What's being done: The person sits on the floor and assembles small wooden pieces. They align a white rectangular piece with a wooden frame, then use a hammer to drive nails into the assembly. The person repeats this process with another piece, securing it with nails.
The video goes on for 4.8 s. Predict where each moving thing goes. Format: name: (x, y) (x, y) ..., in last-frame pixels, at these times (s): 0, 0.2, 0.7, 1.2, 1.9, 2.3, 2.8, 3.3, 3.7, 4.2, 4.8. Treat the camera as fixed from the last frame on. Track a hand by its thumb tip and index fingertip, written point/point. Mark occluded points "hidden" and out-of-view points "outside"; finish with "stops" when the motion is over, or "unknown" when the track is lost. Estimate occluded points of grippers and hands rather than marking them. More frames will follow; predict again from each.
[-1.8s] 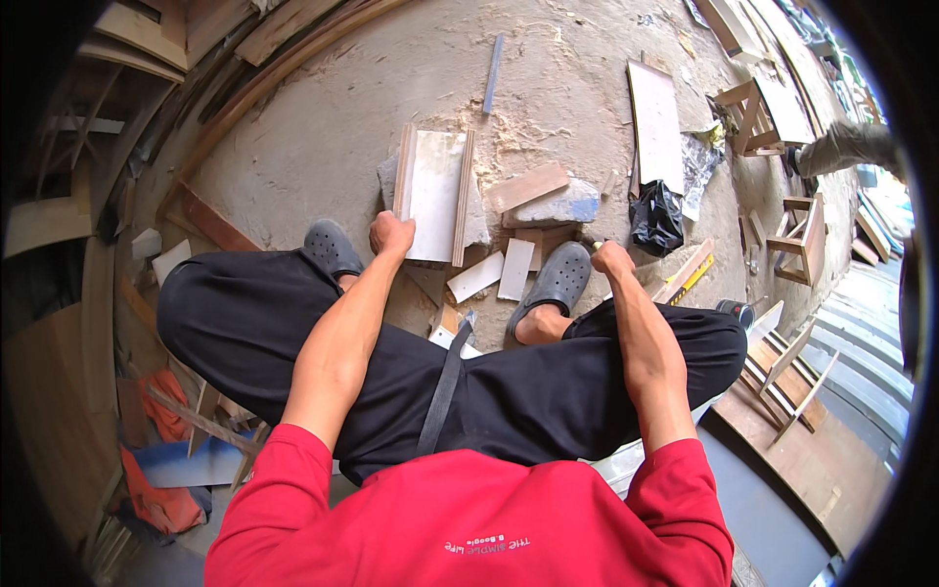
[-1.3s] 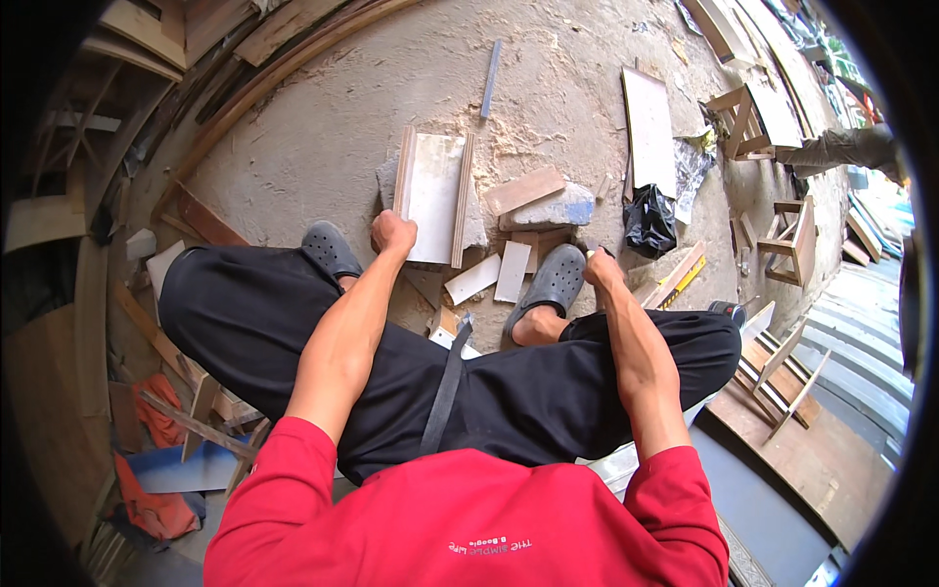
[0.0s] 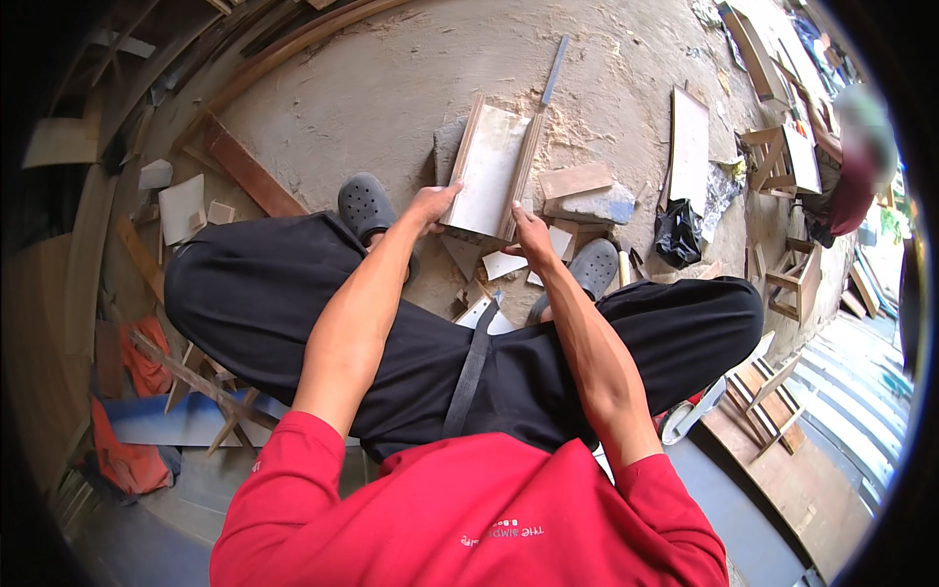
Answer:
left hand: (464, 182)/(457, 198) (466, 184)/(463, 202) (465, 185)/(463, 200) (465, 185)/(463, 201) (463, 185)/(461, 198) (464, 184)/(459, 197) (463, 184)/(459, 198) (463, 185)/(459, 199) (458, 182)/(454, 203) (461, 204)/(444, 198) (456, 204)/(444, 204)
right hand: (515, 202)/(511, 211) (513, 210)/(512, 212) (515, 207)/(512, 208) (515, 207)/(512, 206) (514, 207)/(516, 207) (513, 208)/(515, 207) (512, 207)/(514, 207) (512, 207)/(513, 206) (508, 207)/(511, 206) (503, 212)/(512, 210) (496, 225)/(507, 222)

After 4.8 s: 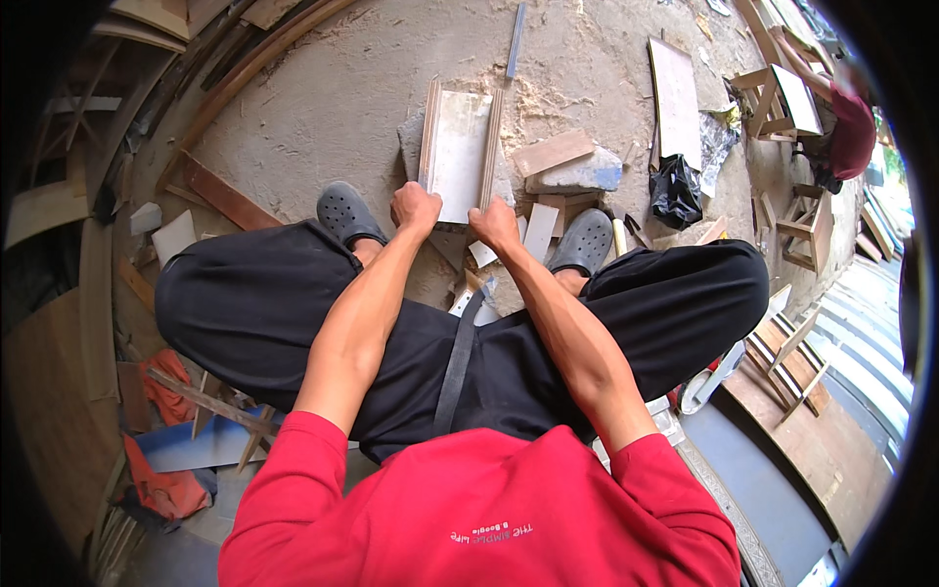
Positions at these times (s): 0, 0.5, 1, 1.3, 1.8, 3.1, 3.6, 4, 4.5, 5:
white and blue rectangular panel: (459, 156) (458, 157) (456, 156) (454, 154) (456, 156) (454, 156) (456, 151) (448, 145) stops
left hand: (431, 197)/(420, 198) (431, 196)/(418, 198) (428, 195)/(416, 200) (428, 195)/(414, 199) (429, 195)/(415, 199) (430, 194)/(410, 194) (463, 165)/(440, 136) (490, 178)/(462, 177) (481, 178)/(456, 178) (490, 180)/(463, 179)
right hand: (475, 210)/(488, 206) (475, 213)/(490, 205) (474, 210)/(487, 210) (471, 207)/(485, 209) (473, 207)/(486, 209) (473, 209)/(485, 209) (469, 208)/(480, 207) (465, 211)/(476, 206) (452, 203)/(473, 210) (459, 201)/(474, 208)

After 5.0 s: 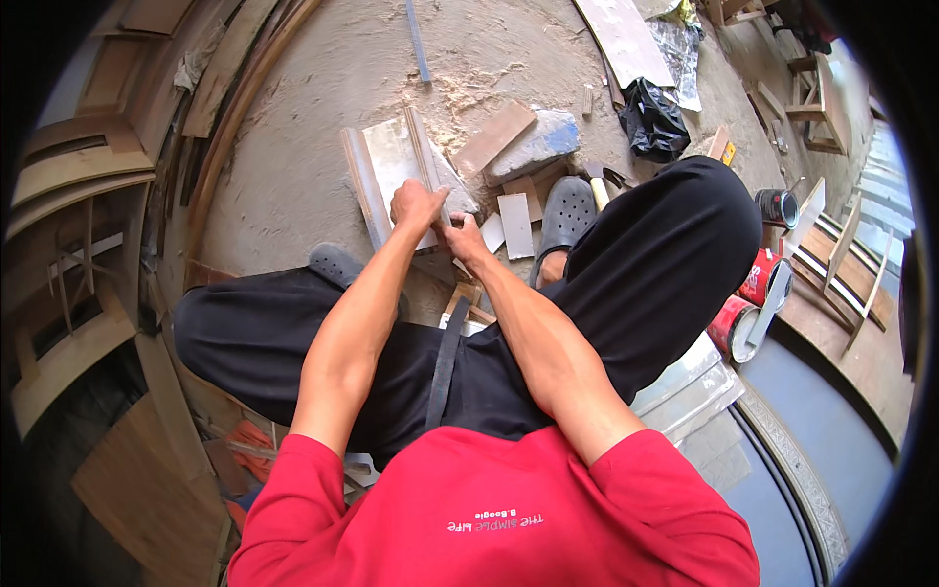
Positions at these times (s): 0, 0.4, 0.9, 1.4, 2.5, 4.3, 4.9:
white and blue rectangular panel: (396, 173) (403, 182) (407, 179) (438, 149) (465, 87) (446, 70) (437, 62)
plywood side strip: (365, 188) (367, 187) (365, 189) (344, 214) (322, 209) stops
plywood side strip: (425, 164) (431, 170) (437, 156) (471, 129) (457, 121) (432, 99) (421, 94)
grey concrete block: (452, 186) (452, 186) (452, 186) (452, 186) (427, 172) (379, 141) (370, 130)
left hand: (446, 192)/(423, 200) (380, 181)/(334, 175) (384, 208)/(375, 207) (361, 217)/(352, 221) (424, 216)/(393, 177) (374, 205)/(346, 183) (403, 162)/(401, 130)
right hand: (429, 221)/(453, 218) (434, 216)/(457, 213) (446, 197)/(445, 204) (484, 170)/(481, 173) (505, 144)/(550, 109) (479, 117)/(526, 86) (471, 117)/(517, 85)

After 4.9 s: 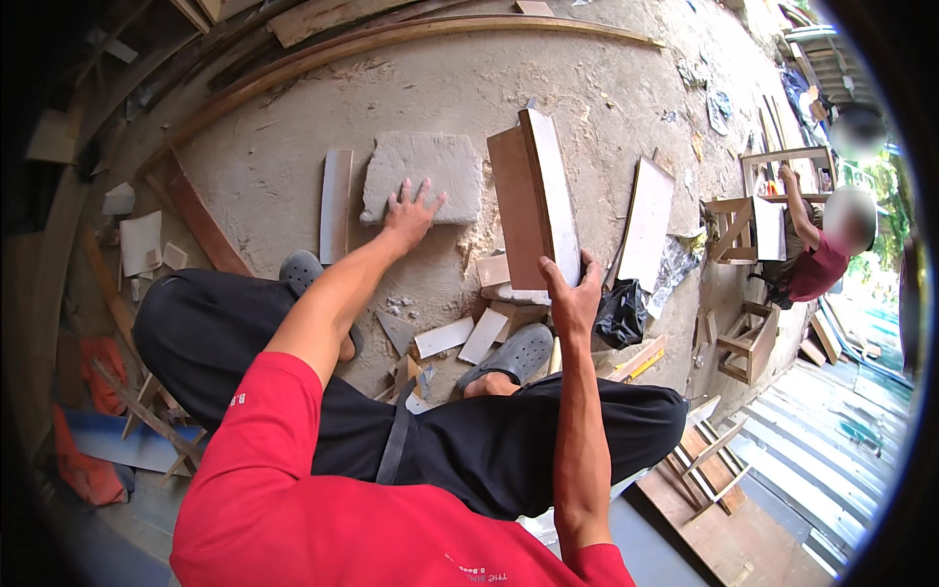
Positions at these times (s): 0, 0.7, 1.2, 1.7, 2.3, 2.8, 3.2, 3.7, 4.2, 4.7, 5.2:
white and blue rectangular panel: (547, 195) (437, 166) (477, 155) (419, 139) (402, 73) (480, 56) (508, 125) (412, 151) (420, 175) (424, 175) (430, 179)
plywood side strip: (515, 207) (425, 197) (470, 191) (426, 173) (399, 96) (458, 74) (477, 133) (386, 178) (400, 210) (412, 218) (420, 225)
grey concrete block: (424, 178) (409, 158) (409, 158) (409, 158) (409, 158) (423, 152) (423, 150) (431, 132) stops
left hand: (424, 221)/(444, 195) (347, 156)/(340, 172) (381, 129)/(372, 128) (292, 142)/(283, 134) (337, 115)/(332, 96) (390, 202)/(424, 158) (381, 177)/(399, 167) (387, 85)/(393, 76) (379, 189)/(405, 150) (387, 203)/(420, 194) (394, 207)/(429, 187)
right hand: (544, 260)/(579, 253) (481, 250)/(504, 205) (548, 237)/(564, 183) (507, 189)/(495, 131) (467, 120)/(467, 69) (506, 135)/(536, 84) (487, 221)/(538, 180) (426, 230)/(448, 184) (441, 227)/(444, 206) (447, 230)/(451, 206) (444, 240)/(471, 231)

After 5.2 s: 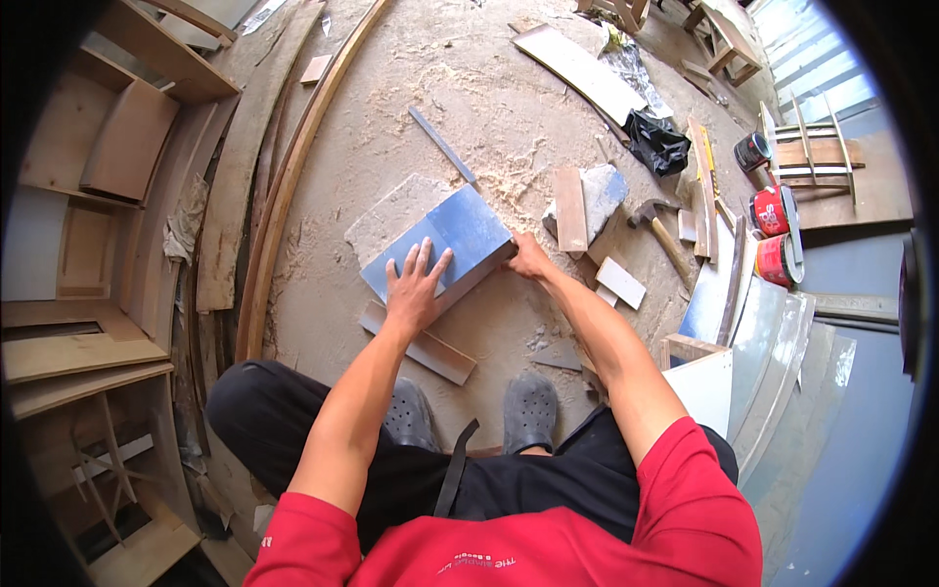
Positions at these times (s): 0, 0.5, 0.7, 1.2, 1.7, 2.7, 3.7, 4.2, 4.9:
white and blue rectangular panel: (437, 247) (432, 248) (434, 247) (435, 246) (430, 249) (433, 248) (430, 233) (499, 259) (488, 260)
plywood side strip: (423, 346) (423, 346) (423, 346) (423, 346) (423, 346) (423, 346) (423, 346) (424, 342) (418, 255)
plywood side strip: (472, 279) (474, 273) (473, 271) (473, 275) (467, 298) (531, 339) stops
left hand: (445, 294)/(445, 251) (455, 299)/(445, 252) (449, 304)/(445, 264) (440, 297)/(442, 264) (368, 269)/(354, 285) (377, 285)/(364, 287) (385, 279)/(339, 271) (389, 301)/(351, 307) (369, 272)/(375, 275)
right hand: (498, 264)/(504, 235) (512, 255)/(507, 238) (507, 248)/(504, 231) (502, 248)/(498, 226) (532, 273)/(525, 264) (455, 245)/(469, 248) (464, 207)/(441, 215) (528, 243)/(509, 244) (527, 245)/(507, 241)

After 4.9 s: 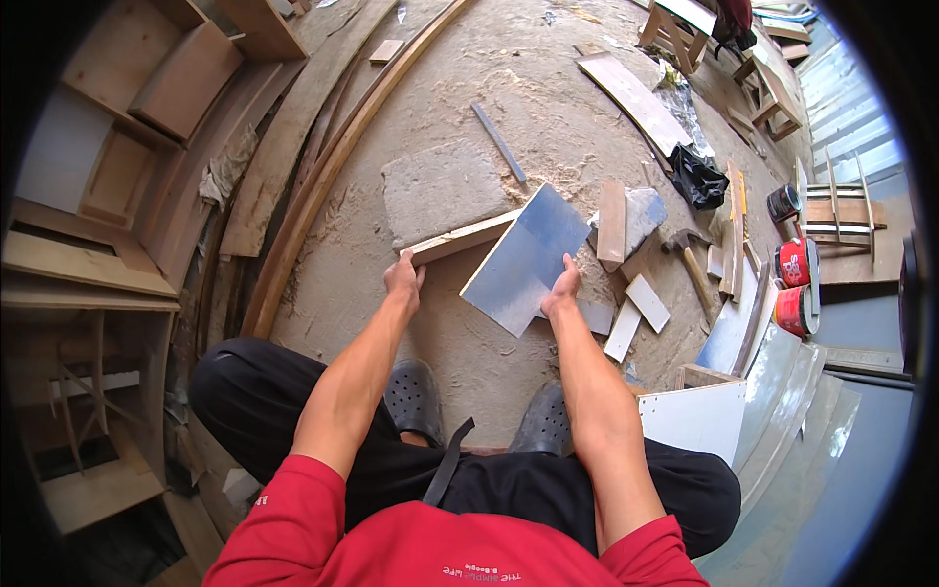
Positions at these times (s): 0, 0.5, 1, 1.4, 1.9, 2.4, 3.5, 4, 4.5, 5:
white and blue rectangular panel: (527, 260) (505, 254) (491, 251) (483, 256) stops
plywood side strip: (462, 238) (432, 251) (412, 255) (407, 262) hidden hidden hidden hidden hidden hidden
plywood side strip: (590, 314) (590, 314) (590, 314) (590, 314) (590, 314) (591, 286) (465, 296) (487, 291) (500, 292) (497, 294)
left hand: (407, 248)/(411, 254) (405, 257)/(407, 263) (407, 257)/(415, 261) (399, 259)/(407, 262) (467, 283)/(456, 234) (464, 301)/(477, 242) (442, 315)/(466, 251) (442, 315)/(463, 253) (409, 272)/(389, 275) (418, 282)/(421, 287)
right hand: (568, 252)/(548, 246) (545, 255)/(529, 251) (511, 259)/(503, 262) (501, 263)/(492, 265) (491, 263)/(483, 269) (529, 315)/(550, 294) (534, 295)/(550, 269) (551, 284)/(563, 263) (547, 285)/(560, 260) (537, 286)/(554, 263)

